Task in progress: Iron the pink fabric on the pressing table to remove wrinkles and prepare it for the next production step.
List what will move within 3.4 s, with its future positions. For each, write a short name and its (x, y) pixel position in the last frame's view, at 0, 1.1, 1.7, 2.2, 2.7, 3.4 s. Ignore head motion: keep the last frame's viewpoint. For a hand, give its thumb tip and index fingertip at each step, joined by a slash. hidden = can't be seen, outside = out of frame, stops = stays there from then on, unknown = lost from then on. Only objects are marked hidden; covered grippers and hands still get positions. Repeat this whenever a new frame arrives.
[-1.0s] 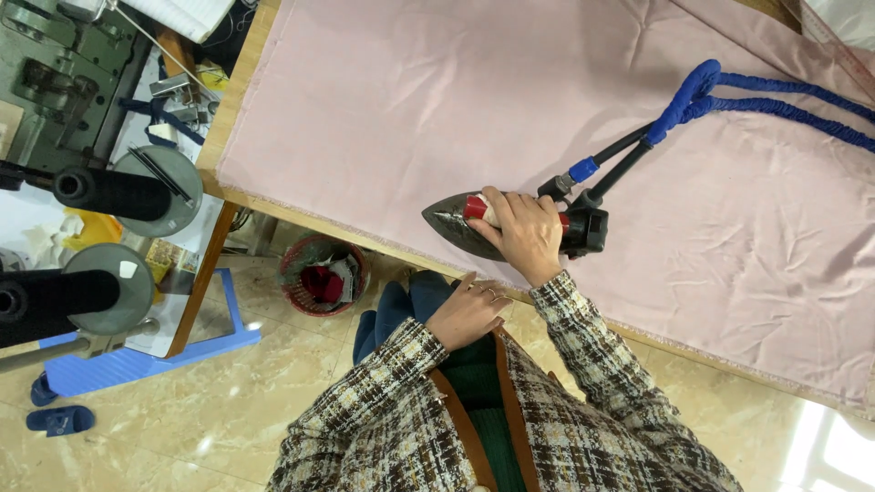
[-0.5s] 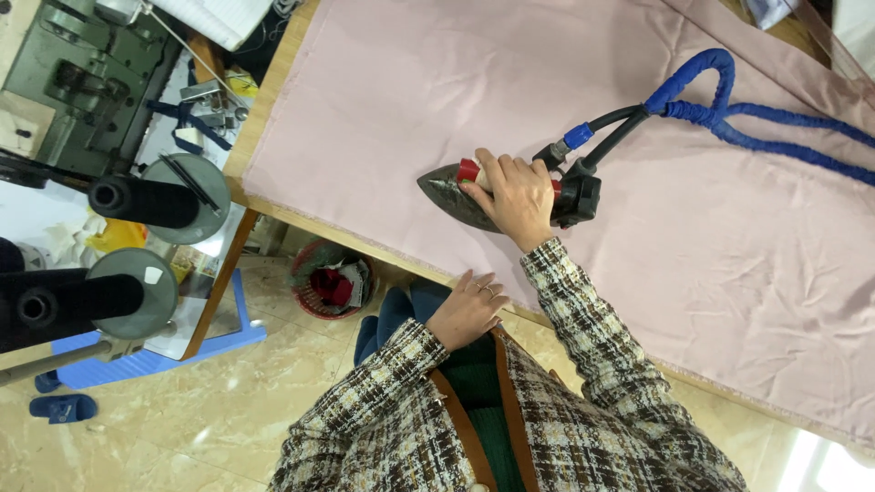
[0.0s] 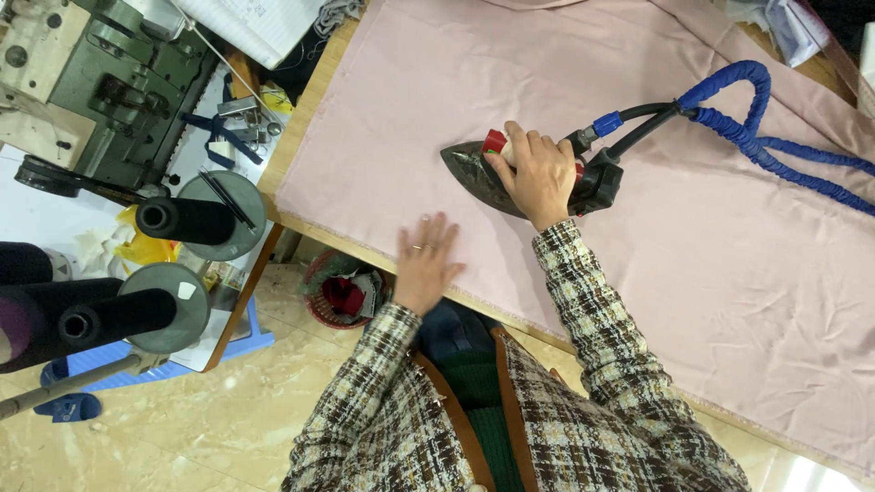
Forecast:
steam iron with red handle and blue hose: (530, 175) (532, 172) (522, 231) (441, 211) (420, 186) (389, 196)
left hand: (466, 264)/(458, 224) (482, 265)/(471, 230) (485, 269)/(476, 269) (460, 267)/(455, 271) (448, 262)/(445, 260) (433, 266)/(428, 267)
right hand: (485, 157)/(508, 125) (486, 154)/(513, 122) (480, 228)/(495, 196) (394, 213)/(403, 175) (371, 181)/(382, 141) (336, 194)/(348, 152)

